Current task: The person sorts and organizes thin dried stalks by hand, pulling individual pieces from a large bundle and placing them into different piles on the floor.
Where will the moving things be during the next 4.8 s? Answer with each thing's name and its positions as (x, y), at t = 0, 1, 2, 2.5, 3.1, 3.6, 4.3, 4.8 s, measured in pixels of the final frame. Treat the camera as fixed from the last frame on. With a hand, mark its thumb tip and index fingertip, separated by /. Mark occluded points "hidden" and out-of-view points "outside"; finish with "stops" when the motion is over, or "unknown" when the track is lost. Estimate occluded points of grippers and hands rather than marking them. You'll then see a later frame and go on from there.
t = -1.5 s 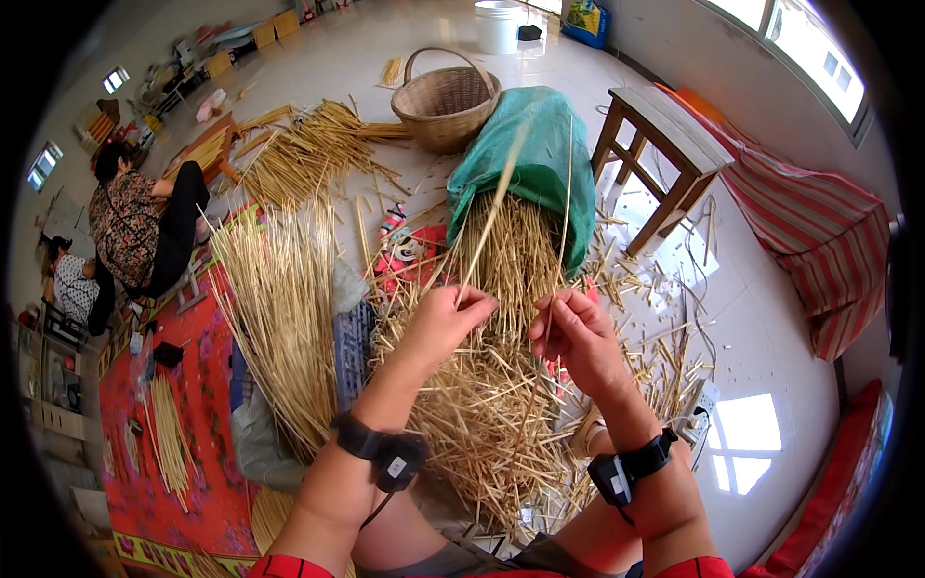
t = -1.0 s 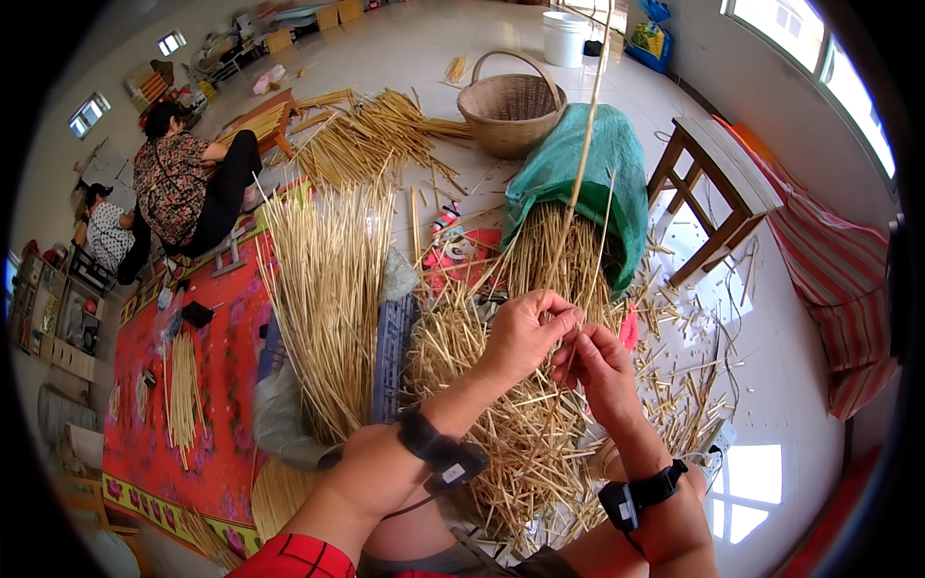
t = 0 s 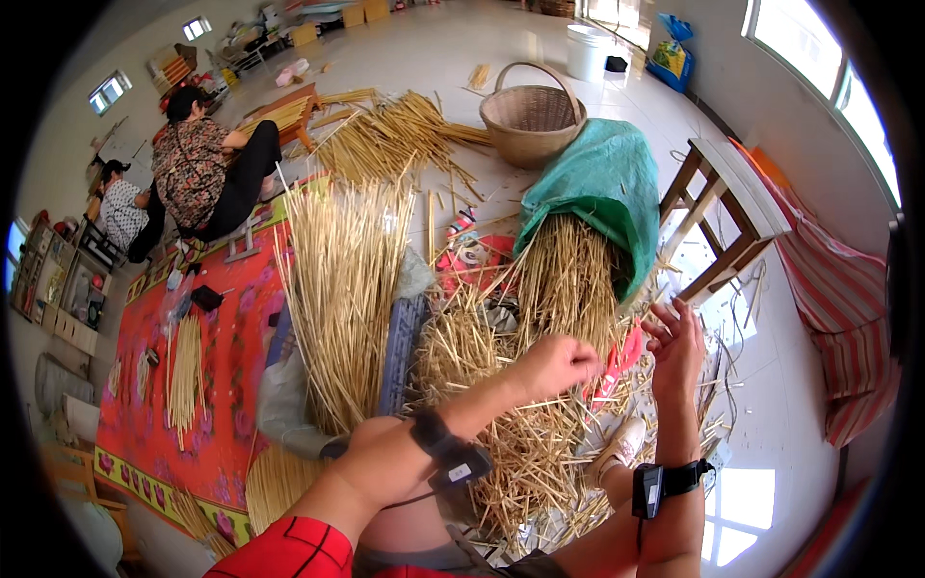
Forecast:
long pale dried stalk: (636, 301) (325, 267) hidden hidden hidden hidden hidden hidden
long thin dried stalk: hidden hidden (637, 284) (649, 264) (654, 277) (676, 244) (657, 251) (643, 273)
left hand: (595, 369)/(593, 374) (330, 317)/(325, 318) (600, 350)/(594, 350) (607, 340)/(602, 344) (598, 339)/(592, 344) (592, 351)/(586, 351) (592, 350)/(591, 356) (601, 347)/(596, 343)
right hand: (686, 307)/(675, 302) (646, 316)/(636, 314) (610, 328)/(600, 332) (629, 319)/(621, 318) (612, 331)/(607, 330) (606, 342)/(606, 341) (609, 339)/(609, 336) (616, 332)/(612, 338)

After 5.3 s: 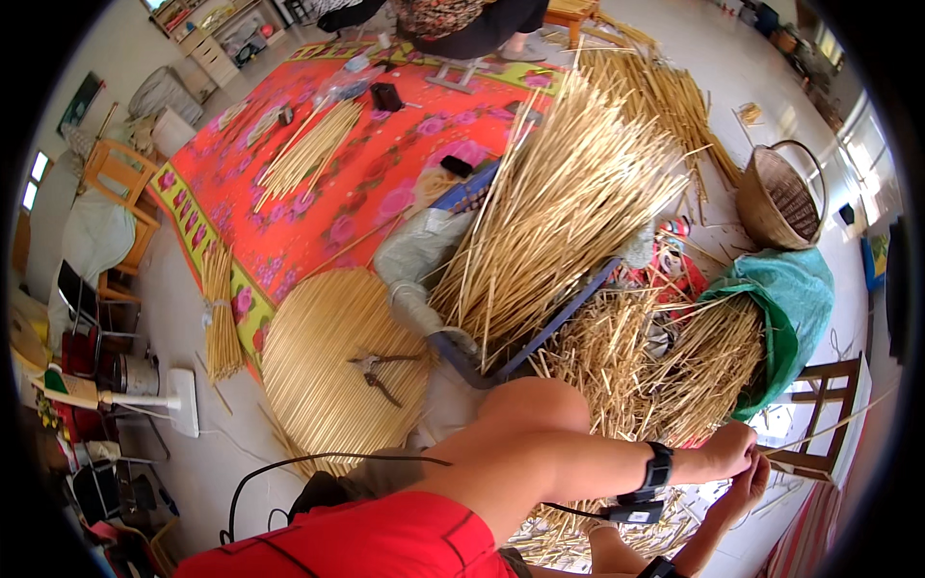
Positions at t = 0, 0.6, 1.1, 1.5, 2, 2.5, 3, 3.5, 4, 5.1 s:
long thin dried stalk: (817, 433) (818, 432) (817, 413) (793, 446) (831, 401) (845, 435) (798, 412) (803, 428) (795, 395) (792, 443)
left hand: (746, 455)/(744, 455) (746, 444)/(741, 446) (753, 449)/(749, 452) (747, 454)/(745, 456) (737, 450)/(734, 455) (709, 461)/(702, 455) (727, 457)/(725, 454) (733, 471)/(721, 470) (758, 433)/(755, 433) (730, 463)/(726, 463)
right hand: (757, 459)/(753, 453) (760, 455)/(755, 447) (765, 454)/(761, 441) (755, 451)/(753, 444) (750, 454)/(745, 451) (761, 468)/(758, 460) (745, 460)/(740, 459) (757, 463)/(750, 454) (738, 457)/(726, 450) (759, 460)/(750, 457)

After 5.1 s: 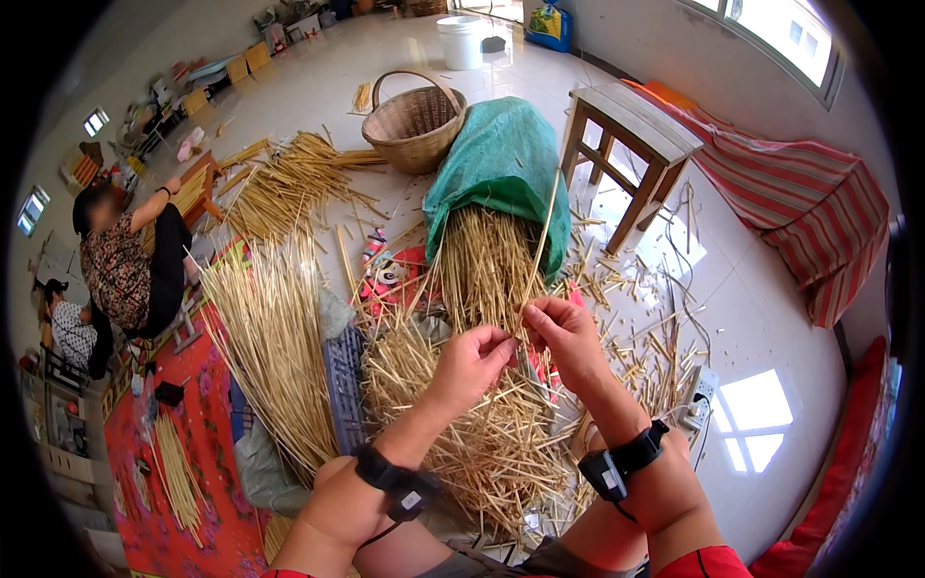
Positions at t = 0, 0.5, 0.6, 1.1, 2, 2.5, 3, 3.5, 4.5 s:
long thin dried stalk: (541, 253) (549, 253) (545, 253) (548, 246) (544, 254) (541, 270) (561, 262) (543, 280) (506, 302)
left hand: (513, 343)/(516, 344) (516, 341)/(521, 346) (515, 339)/(521, 343) (512, 336)/(513, 340) (509, 334)/(517, 337) (510, 341)/(523, 352) (518, 356)/(531, 371) (517, 350)/(526, 363) (501, 330)/(509, 333)
right hand: (528, 307)/(522, 316) (533, 311)/(527, 321) (533, 310)/(527, 321) (522, 325)/(523, 331) (521, 326)/(520, 331) (526, 330)/(524, 334) (531, 339)/(525, 340) (523, 402)/(530, 402) (520, 328)/(517, 330)

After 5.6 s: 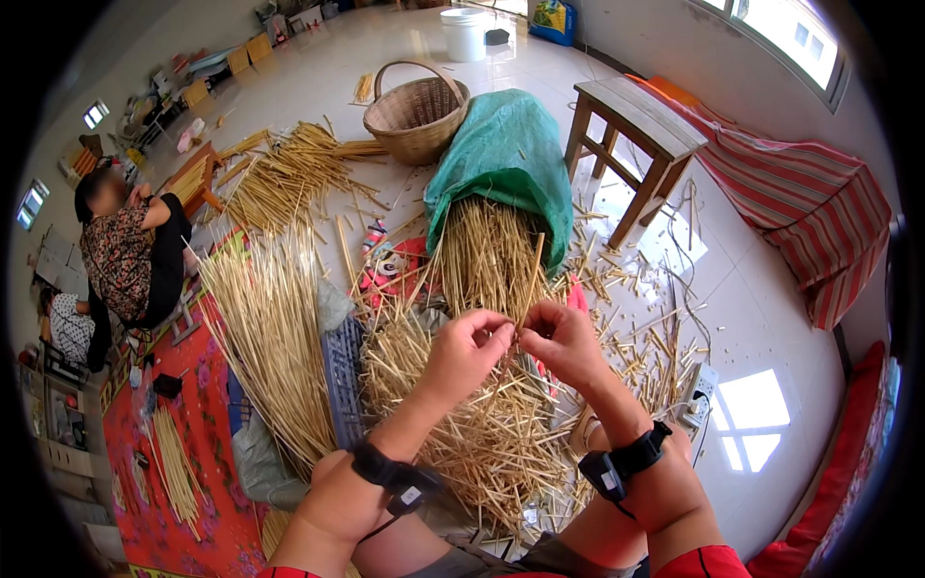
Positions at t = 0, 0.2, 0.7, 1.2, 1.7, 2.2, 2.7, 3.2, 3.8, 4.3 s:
long thin dried stalk: (520, 318) (519, 315) (492, 322) (499, 325) stops
left hand: (514, 333)/(509, 328) (510, 329)/(507, 319) (489, 312)/(488, 312) (491, 327)/(491, 326) stops
right hand: (522, 335)/(526, 336) (508, 341)/(516, 341) (492, 338)/(495, 337) (498, 345)/(503, 337) (496, 345)/(498, 340) (499, 342)/(500, 337) (498, 344)/(500, 336) (500, 338)/(491, 340) (501, 335)/(501, 335) (499, 337)/(493, 338)

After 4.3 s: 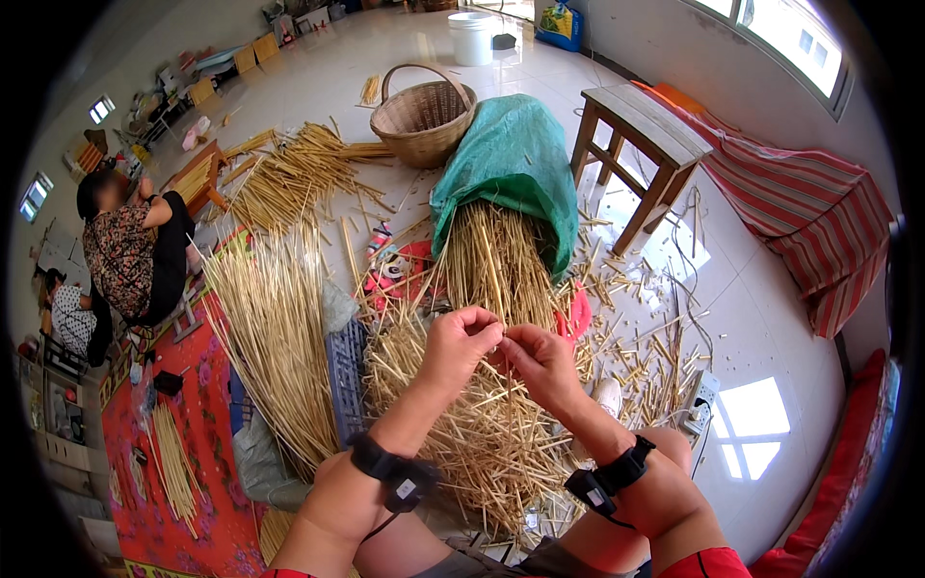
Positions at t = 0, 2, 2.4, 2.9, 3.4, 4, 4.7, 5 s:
long thin dried stalk: (504, 332) (495, 355) (493, 348) (494, 345) (508, 326) (531, 311) (578, 328) (489, 246)
short straw husk piece: hidden (503, 276) (480, 290) (480, 290) (482, 313) (472, 287) hidden hidden
left hand: (500, 328)/(501, 326) (473, 301)/(486, 305) (462, 298)/(482, 307) (472, 300)/(479, 313) (481, 319)/(474, 325) (472, 302)/(479, 313) (541, 373)/(549, 372) (489, 309)/(494, 314)
right hand: (504, 342)/(498, 343) (502, 349)/(487, 362) (501, 350)/(487, 366) (498, 350)/(486, 362) (508, 331)/(504, 336) (530, 311)/(519, 315) (607, 265)/(586, 265) (601, 261)/(578, 260)

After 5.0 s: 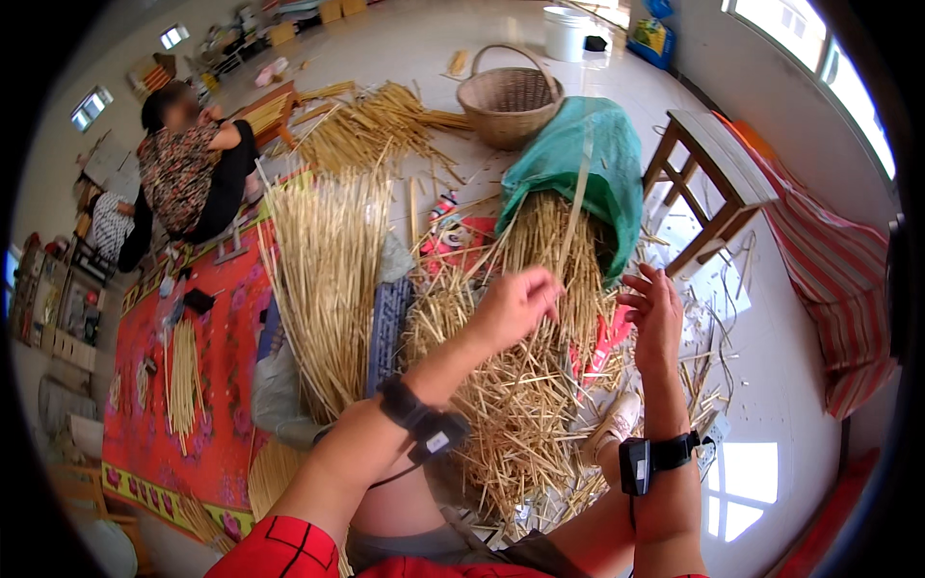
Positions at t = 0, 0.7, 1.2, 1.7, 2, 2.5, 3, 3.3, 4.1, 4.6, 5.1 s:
long thin dried stalk: (569, 231) (287, 268) hidden hidden hidden hidden hidden hidden hidden hidden hidden
long dried stalk with husk: hidden hidden hidden hidden hidden hidden hidden (571, 320) (548, 360) (579, 225) (549, 229)
left hand: (557, 289)/(559, 296) (304, 298)/(303, 305) (493, 276)/(497, 268) (518, 264)/(523, 257) (501, 244)/(506, 238) unknown
right hand: (664, 273)/(643, 267) (630, 285)/(613, 288) (609, 304)/(609, 310) (561, 381)/(569, 390) (585, 350)/(588, 362) (589, 367)/(592, 368) (573, 338)/(573, 349) (582, 355)/(581, 366) (491, 457)/(477, 471) (495, 400)/(499, 405) (519, 350)/(517, 356)

